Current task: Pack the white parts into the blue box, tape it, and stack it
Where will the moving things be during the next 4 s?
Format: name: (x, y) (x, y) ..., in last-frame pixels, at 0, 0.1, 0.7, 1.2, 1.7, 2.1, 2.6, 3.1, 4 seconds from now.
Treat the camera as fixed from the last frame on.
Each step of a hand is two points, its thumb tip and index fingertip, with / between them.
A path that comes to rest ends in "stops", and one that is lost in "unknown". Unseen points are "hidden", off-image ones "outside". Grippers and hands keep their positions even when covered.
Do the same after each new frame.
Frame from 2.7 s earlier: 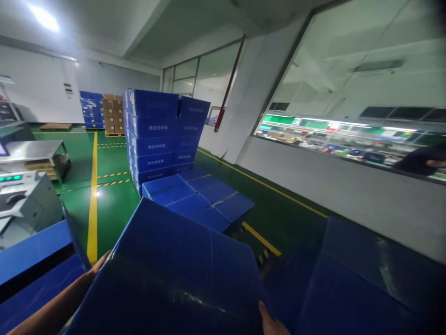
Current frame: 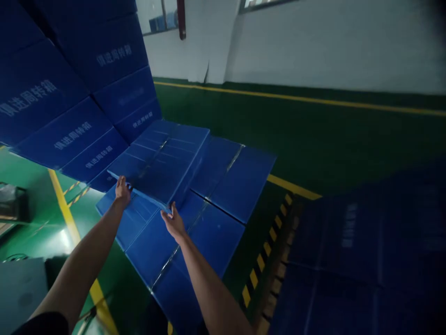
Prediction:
blue plastic box with clear tape: (162, 163) (164, 162) (169, 161) (167, 158) (181, 134) (183, 132) (183, 131) (184, 130) (180, 132)
left hand: (127, 175)/(125, 174) (129, 175)/(124, 174) (145, 181)/(135, 181) (146, 175)/(140, 175) (157, 146)/(150, 145) (158, 144)/(149, 145) (153, 133)/(141, 127) (149, 128)/(138, 125) (151, 129)/(139, 128)
right hand: (162, 209)/(171, 203) (161, 218)/(165, 215) (243, 205)/(259, 211) (246, 204)/(259, 214) stops

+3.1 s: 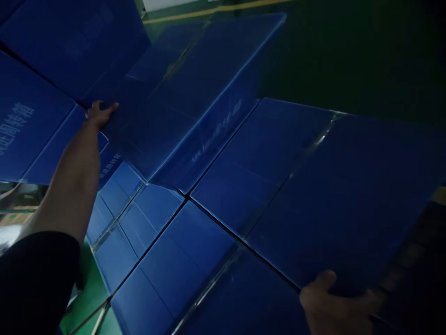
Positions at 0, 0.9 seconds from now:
blue plastic box with clear tape: (187, 98) (180, 104)

